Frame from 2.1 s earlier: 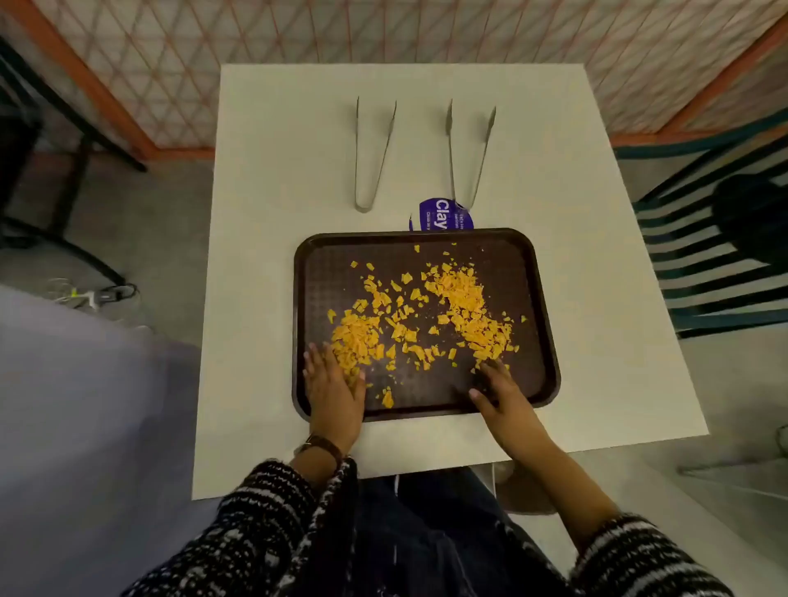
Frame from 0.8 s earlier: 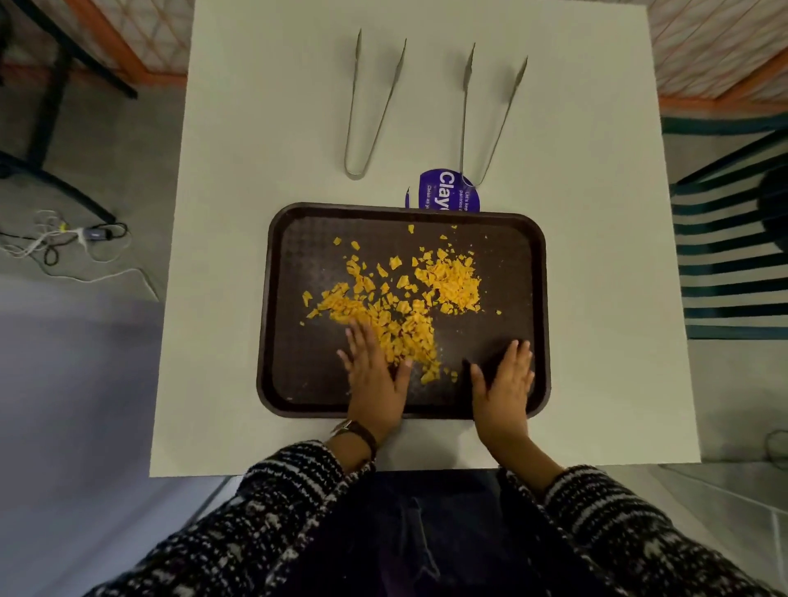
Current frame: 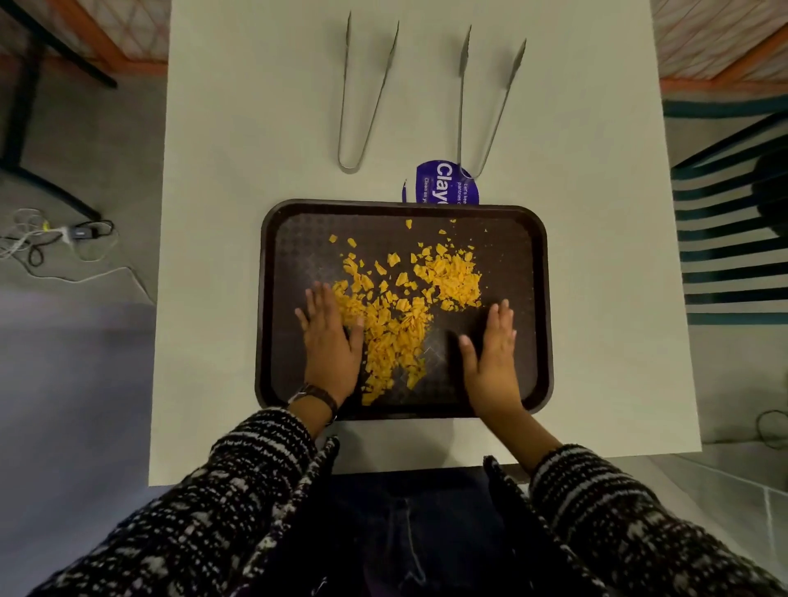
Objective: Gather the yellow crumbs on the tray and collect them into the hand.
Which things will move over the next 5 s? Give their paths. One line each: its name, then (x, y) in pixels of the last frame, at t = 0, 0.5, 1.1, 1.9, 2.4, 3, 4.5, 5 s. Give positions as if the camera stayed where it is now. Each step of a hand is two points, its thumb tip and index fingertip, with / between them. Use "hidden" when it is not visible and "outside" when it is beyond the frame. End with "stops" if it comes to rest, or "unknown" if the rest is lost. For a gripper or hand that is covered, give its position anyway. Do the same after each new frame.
yellow crumbs: (400, 310) (398, 312) (409, 309) (402, 318) (390, 327) (397, 334) stops
left hand: (359, 315)/(324, 281) (342, 353)/(304, 313) (386, 301)/(357, 263) (401, 291)/(388, 249) (365, 282)/(350, 241) (422, 278)/(425, 242) (397, 272)/(384, 233) (407, 279)/(404, 245)
right hand: (459, 334)/(494, 301) (419, 322)/(451, 289) (490, 279)/(515, 253) (467, 268)/(485, 236) (393, 279)/(405, 243) (433, 266)/(439, 227) (450, 275)/(476, 244) (468, 260)/(490, 236)

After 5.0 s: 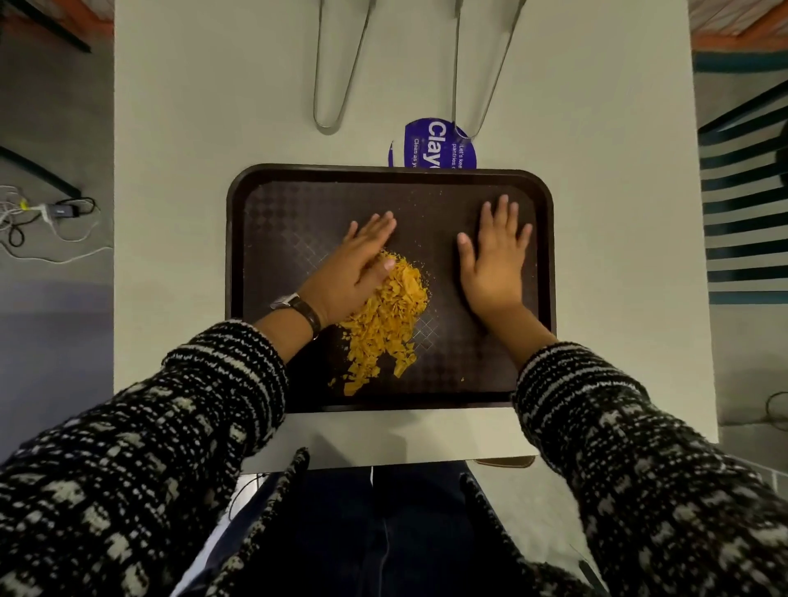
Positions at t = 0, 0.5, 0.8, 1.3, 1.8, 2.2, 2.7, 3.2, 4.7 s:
yellow crumbs: (387, 314) (385, 313) (375, 313) (381, 317) (369, 312) (372, 311) (366, 313) (368, 317) (369, 310)
left hand: (392, 255)/(389, 216) (384, 267)/(374, 222) (327, 237)/(309, 199) (372, 268)/(364, 227) (323, 242)/(285, 211) (310, 238)/(294, 200) (300, 241)/(274, 201) (317, 411)/(301, 289) (387, 359)/(330, 263)
right hand: (463, 232)/(489, 206) (434, 223)/(437, 196) (384, 255)/(384, 221) (382, 245)/(382, 214) (394, 260)/(409, 221) (437, 220)/(451, 189) (391, 293)/(401, 246) (410, 383)/(416, 295) (375, 394)/(399, 301)

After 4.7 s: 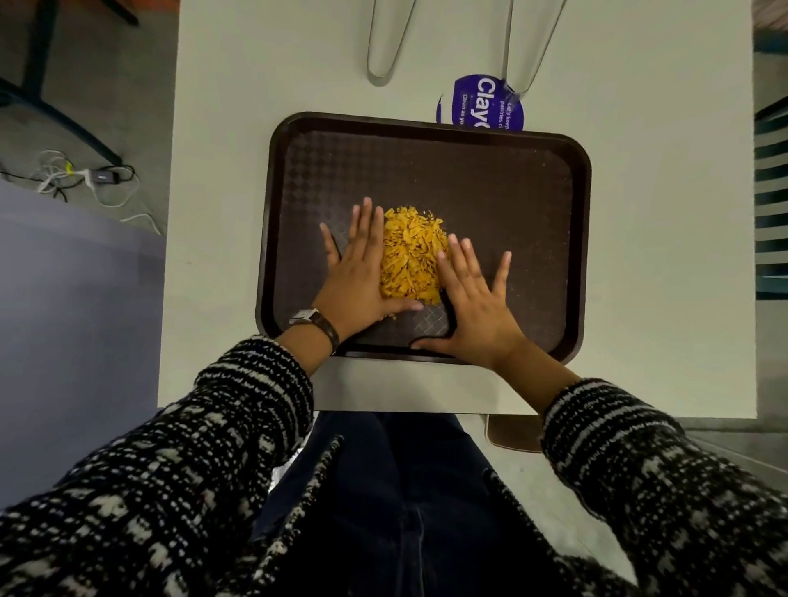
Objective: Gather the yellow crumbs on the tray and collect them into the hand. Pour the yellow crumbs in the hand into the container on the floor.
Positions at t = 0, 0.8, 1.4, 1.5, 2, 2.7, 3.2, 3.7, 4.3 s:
yellow crumbs: (411, 256) (409, 260) (412, 256) (414, 258) (411, 236) (412, 241) (409, 235) (483, 333) (550, 440)
left hand: (427, 304)/(376, 207) (403, 312)/(368, 207) (413, 292)/(371, 208) (414, 291)/(377, 205) (420, 253)/(390, 211) (403, 227)/(421, 214) (389, 241)/(413, 223) (478, 373)/(501, 356) (573, 465)/(587, 457)
right hand: (411, 340)/(440, 250) (431, 330)/(477, 244) (443, 288)/(481, 237) (442, 279)/(480, 239) (406, 250)/(434, 220) (439, 226)/(419, 219) (433, 243)/(417, 222) (527, 391)/(514, 365) (602, 479)/(590, 460)

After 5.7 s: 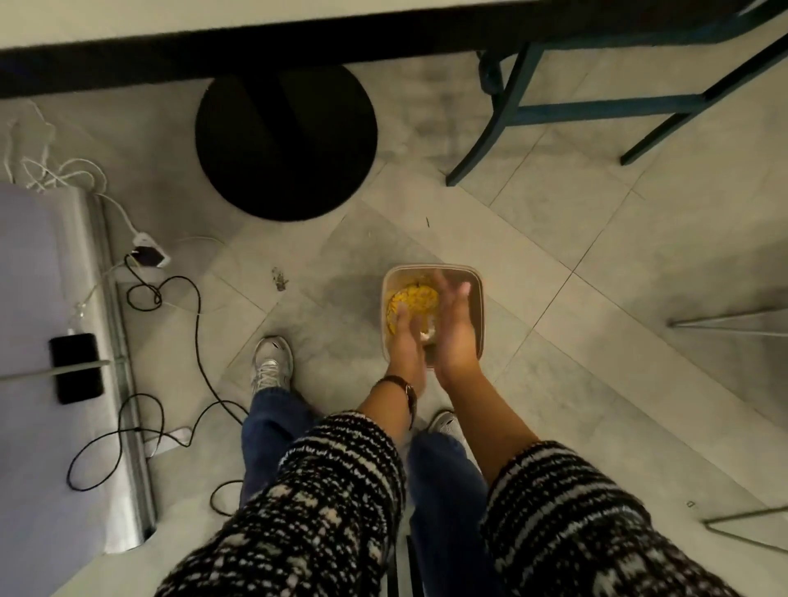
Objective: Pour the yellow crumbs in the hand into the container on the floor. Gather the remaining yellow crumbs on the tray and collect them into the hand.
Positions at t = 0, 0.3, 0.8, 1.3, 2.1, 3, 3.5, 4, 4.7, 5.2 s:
left hand: (414, 298)/(431, 305) (356, 314)/(391, 297) unknown
right hand: (461, 286)/(440, 282) (436, 281)/(412, 297) unknown

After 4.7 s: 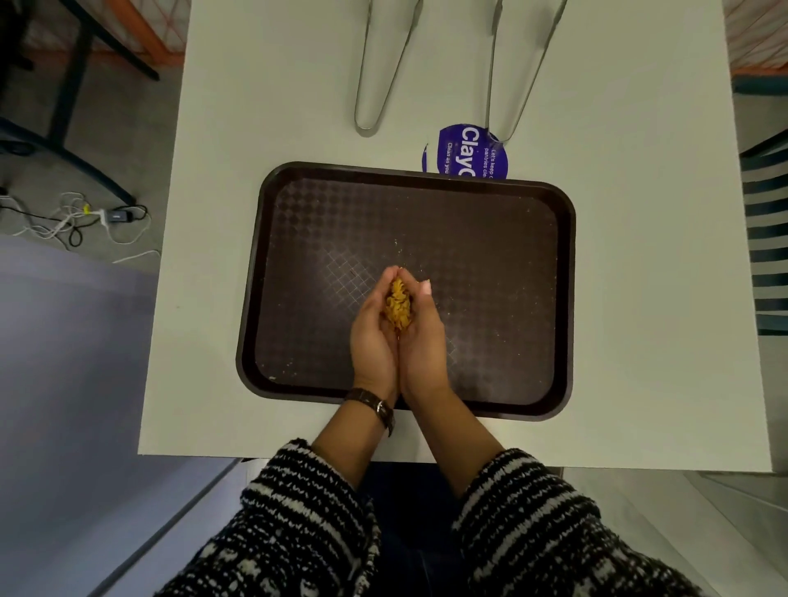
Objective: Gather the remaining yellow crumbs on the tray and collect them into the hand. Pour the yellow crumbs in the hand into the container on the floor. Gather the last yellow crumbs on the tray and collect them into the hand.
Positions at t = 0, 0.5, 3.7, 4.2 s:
yellow crumbs: (398, 305) (411, 301) (512, 493) (512, 493)
left hand: (380, 290)/(396, 274) (383, 288)/(409, 267) outside/(546, 594) (362, 555)/(383, 513)
right hand: (416, 283)/(393, 278) (470, 286)/(415, 269) outside/(557, 573) (437, 559)/(441, 491)

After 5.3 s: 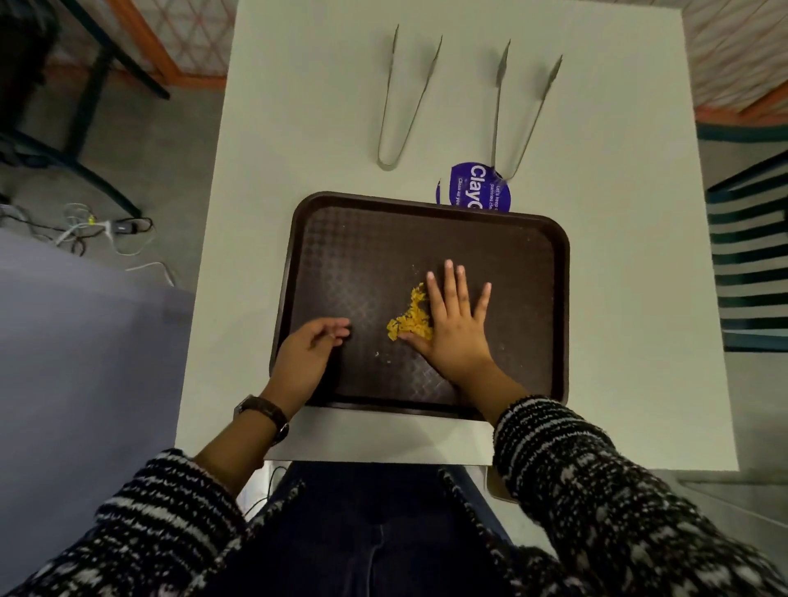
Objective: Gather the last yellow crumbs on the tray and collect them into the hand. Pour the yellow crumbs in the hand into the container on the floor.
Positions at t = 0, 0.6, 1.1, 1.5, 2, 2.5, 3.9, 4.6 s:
yellow crumbs: (412, 318) (412, 316) (403, 321) (416, 313) (418, 318) (421, 323) (550, 505) (530, 471)
left hand: (331, 332)/(349, 322) (360, 316)/(382, 307) (355, 307)/(374, 296) (418, 333)/(390, 290) (435, 319)/(417, 292) (414, 307)/(425, 294) (550, 495)/(557, 487) (535, 466)/(534, 466)
right hand: (399, 332)/(434, 276) (418, 326)/(457, 262) (395, 334)/(407, 280) (420, 315)/(436, 282) (424, 307)/(422, 297) (471, 305)/(427, 292) (561, 498)/(547, 491) (552, 466)/(542, 452)

